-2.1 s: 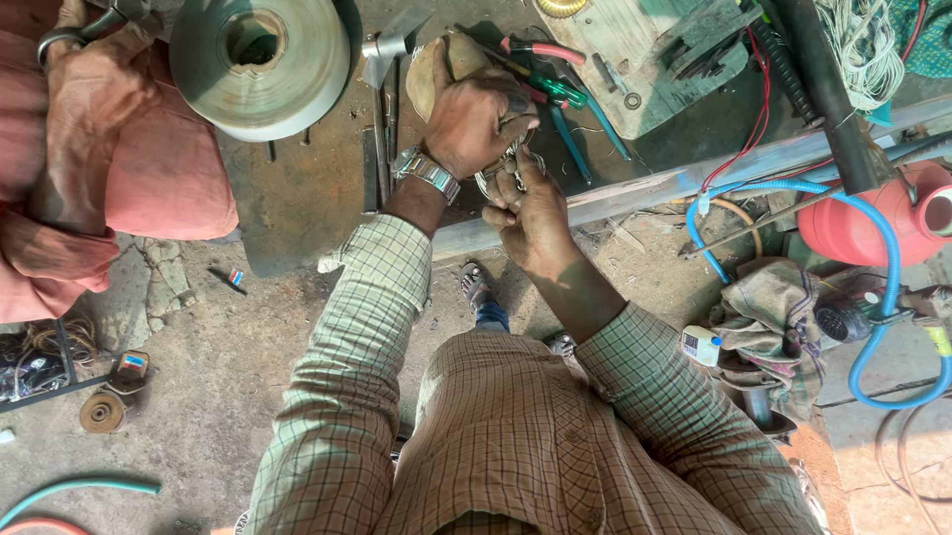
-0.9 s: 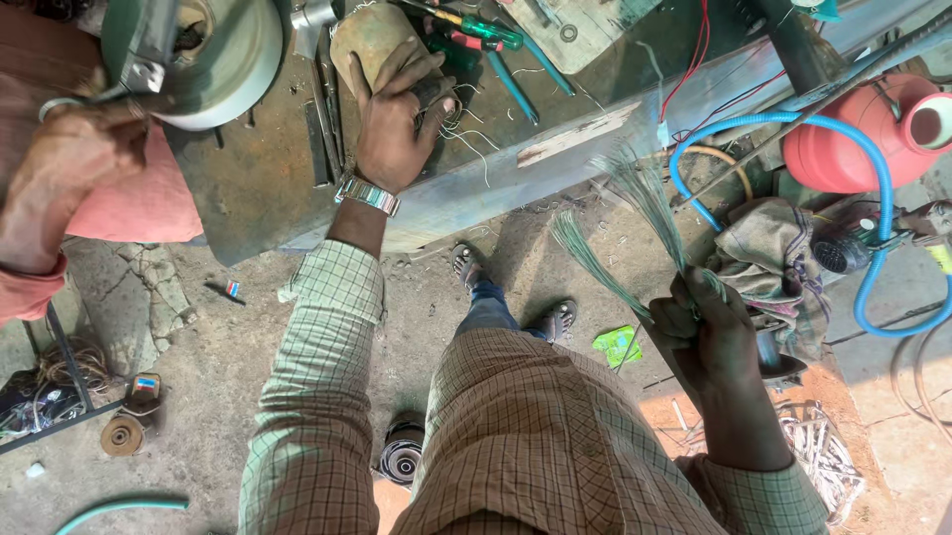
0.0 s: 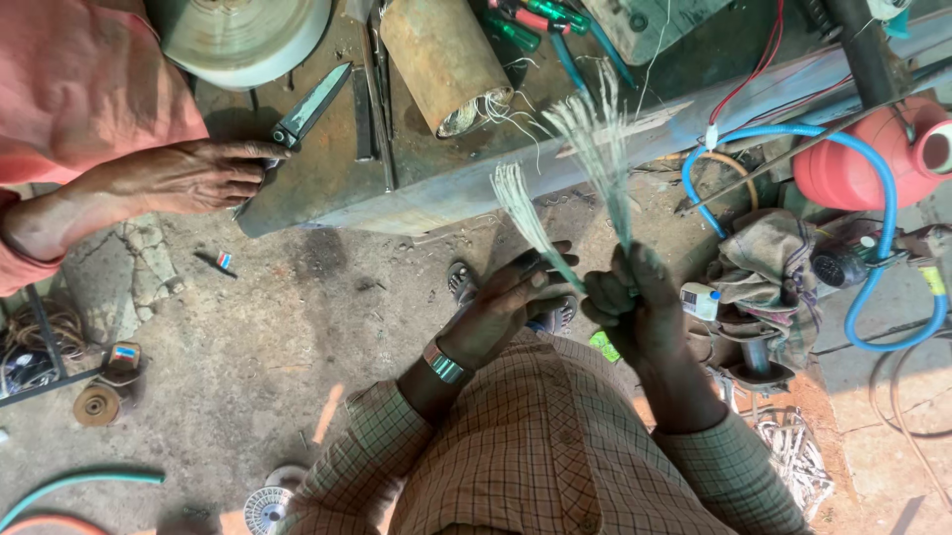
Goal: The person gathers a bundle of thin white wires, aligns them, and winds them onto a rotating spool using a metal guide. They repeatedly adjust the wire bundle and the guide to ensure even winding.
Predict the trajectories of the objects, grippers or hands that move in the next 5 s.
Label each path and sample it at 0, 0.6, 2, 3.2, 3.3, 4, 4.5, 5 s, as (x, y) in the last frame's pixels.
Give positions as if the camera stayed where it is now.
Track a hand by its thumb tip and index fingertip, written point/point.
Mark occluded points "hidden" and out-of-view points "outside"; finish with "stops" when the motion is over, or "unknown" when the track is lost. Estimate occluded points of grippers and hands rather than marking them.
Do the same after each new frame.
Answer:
bundle of thin white wires: (622, 245) (501, 284) (583, 249) (514, 208) (547, 216) (570, 224) (542, 213) (538, 209)
left hand: (535, 262)/(558, 258) (467, 222)/(491, 244) (527, 201)/(503, 154) (564, 248)/(569, 247) (579, 268)/(577, 262) (558, 250)/(570, 218) (560, 227)/(567, 206) (573, 288)/(570, 277)
right hand: (646, 249)/(629, 286) (523, 273)/(509, 265) (596, 234)/(576, 237) (642, 272)/(631, 258) (665, 241)/(648, 235) (668, 232)/(661, 240) (617, 269)/(608, 259) (630, 212)/(605, 201)

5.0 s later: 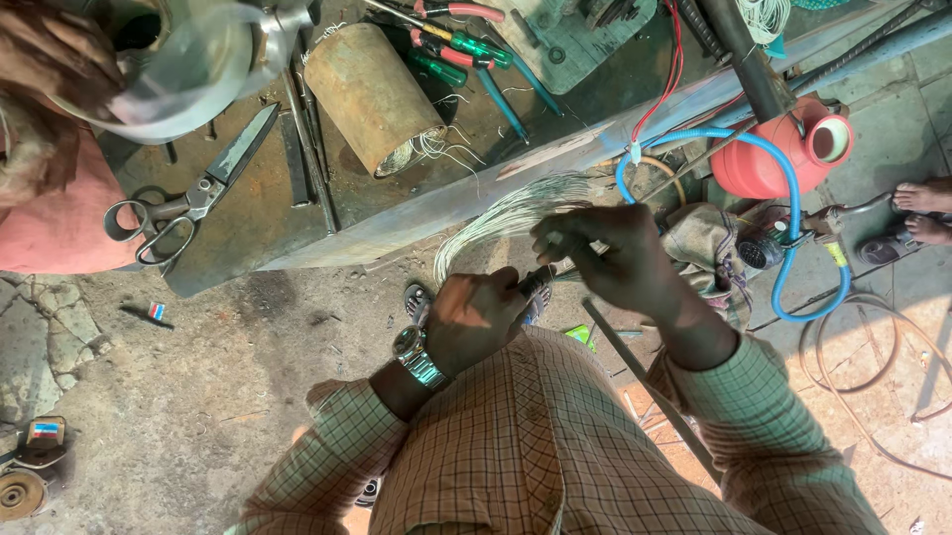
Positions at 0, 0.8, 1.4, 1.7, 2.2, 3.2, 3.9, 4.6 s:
bundle of thin white wires: (483, 238) (474, 245) (595, 248) (630, 240) (635, 219) (707, 165) (642, 191) (680, 201)
left hand: (527, 308)/(523, 298) (519, 284)/(526, 267) (607, 283)/(613, 269) (639, 307)/(638, 294) (636, 262)/(643, 246) (700, 193)/(694, 175) (671, 204)/(665, 194) (685, 230)/(691, 227)
right hand: (570, 235)/(546, 227) (619, 277)/(603, 274) (662, 309)/(656, 294) (678, 276)/(679, 272) (693, 232)/(679, 221) (793, 176)/(791, 157) (786, 185)/(776, 183) (706, 215)/(687, 200)

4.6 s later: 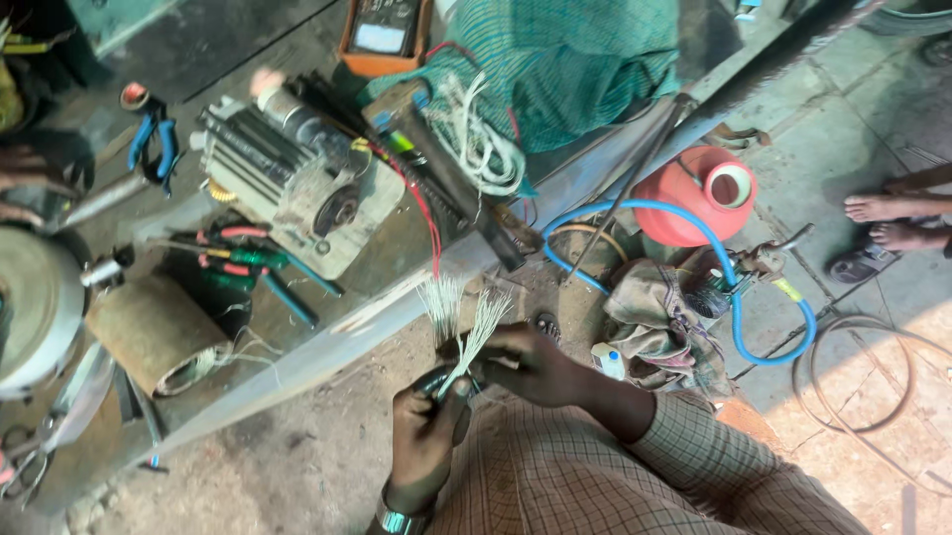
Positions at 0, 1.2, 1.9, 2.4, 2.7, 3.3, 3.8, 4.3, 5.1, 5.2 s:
bundle of thin white wires: (454, 357) (429, 345) (396, 359) (417, 359) (416, 358) (415, 353) (412, 358) (418, 343) (351, 350) (348, 346)
left hand: (465, 384)/(477, 375) (457, 394)/(464, 382) (436, 372)/(443, 360) (436, 379)/(440, 361) (436, 381)/(438, 363) (459, 398)/(456, 391) (465, 400)/(466, 390) (407, 387)/(422, 400) (409, 410)/(351, 368) (416, 416)/(384, 391)
right hand: (476, 370)/(456, 358) (475, 367)/(472, 350) (457, 396)/(459, 390) (448, 395)/(440, 389) (451, 385)/(447, 378) (471, 389)/(463, 370) (483, 349)/(486, 342) (464, 373)/(436, 338) (359, 343)/(351, 335) (354, 353)/(342, 338)

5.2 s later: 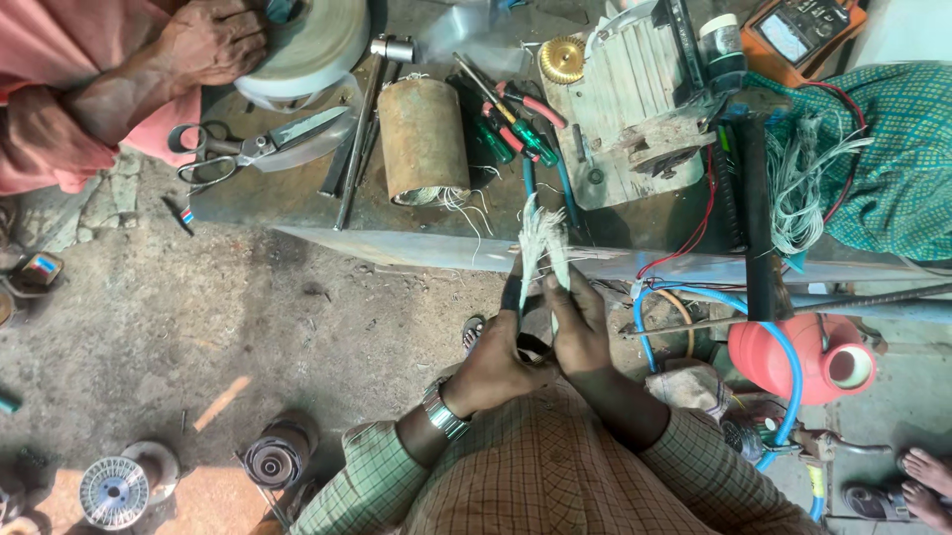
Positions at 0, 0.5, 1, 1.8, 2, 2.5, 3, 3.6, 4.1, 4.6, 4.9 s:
bundle of thin white wires: (541, 270) (548, 269) (543, 203) (479, 182) (343, 189) (229, 187) (301, 148) (303, 135) (292, 145) stops
tan cylindrical motor stator: (424, 141) (424, 141) (424, 141) (424, 141) (424, 141) (424, 141) (424, 141) (424, 141) (427, 140) (458, 127) (459, 110)
left hand: (557, 370)/(538, 329) (552, 356)/(532, 332) (542, 297)/(521, 252) (490, 273)/(450, 210) (384, 267)/(338, 215) (265, 263)/(227, 210) (311, 212)/(303, 169) (291, 199)/(284, 164) (433, 211)/(469, 173) (480, 130)/(486, 43) (476, 89)/(479, 16)
right hand: (550, 281)/(538, 260) (531, 249)/(519, 228) (522, 244)/(516, 211) (500, 219)/(494, 183) (455, 175)/(448, 149) (389, 99)/(374, 84) (426, 19)/outside (500, 163)/(491, 139) (469, 240)/(475, 222) (473, 183)/(482, 185) (491, 213)/(492, 208)

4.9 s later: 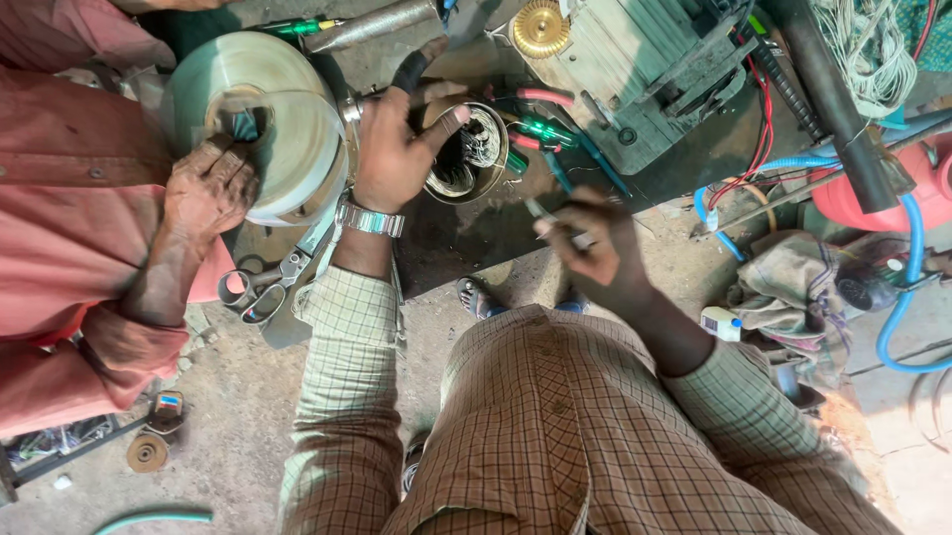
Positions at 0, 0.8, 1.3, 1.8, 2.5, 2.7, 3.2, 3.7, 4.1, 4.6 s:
tan cylindrical motor stator: (464, 149) (475, 157) (477, 155) (474, 156) (468, 150) (465, 152) (472, 145) (459, 156) (454, 183) (466, 183)
left hand: (468, 114)/(440, 42) (496, 136)/(473, 81) (505, 137)/(485, 86) (496, 133)/(469, 66) (488, 119)/(463, 56) (482, 125)/(454, 59) (498, 118)/(465, 54) (481, 148)/(455, 77) (503, 242)/(496, 191) (500, 255)/(475, 200)
right hand: (538, 228)/(537, 222) (522, 209)/(520, 162) (521, 188)/(504, 171) (524, 191)/(535, 169) (511, 162)/(501, 136) (510, 163)/(493, 139) (517, 145)/(509, 139) (549, 156)/(536, 144) (563, 140)/(534, 106) outside

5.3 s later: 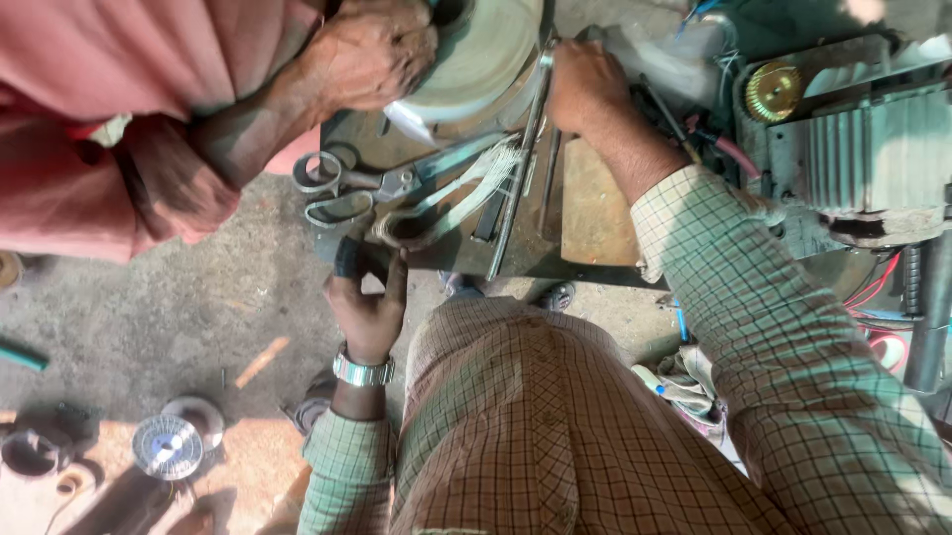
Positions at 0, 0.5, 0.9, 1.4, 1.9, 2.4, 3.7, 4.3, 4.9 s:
tan cylindrical motor stator: (598, 205) (598, 205) (598, 205) (597, 200) (594, 205) (588, 205) (615, 231) (580, 222) (561, 254)
thin metal rod: (552, 171) (720, 103) (579, 152) (564, 174) (521, 186) (505, 211) (527, 175) (500, 184) (491, 170)
left hand: (401, 254)/(371, 212) (501, 215)/(497, 161) (567, 189)/(574, 148) (593, 236)/(546, 197) (554, 224)/(507, 193) (525, 228)/(513, 206) (567, 219)/(538, 222) (521, 215)/(490, 173) (511, 215)/(479, 157)
right hand: (556, 105)/(560, 76) (720, 111)/(826, 84) (696, 164)/(752, 117) (632, 155)/(625, 148) (639, 178)/(644, 146) (605, 143)/(591, 138) (661, 212)/(668, 165) (630, 266)/(654, 222) (609, 277)/(630, 208)

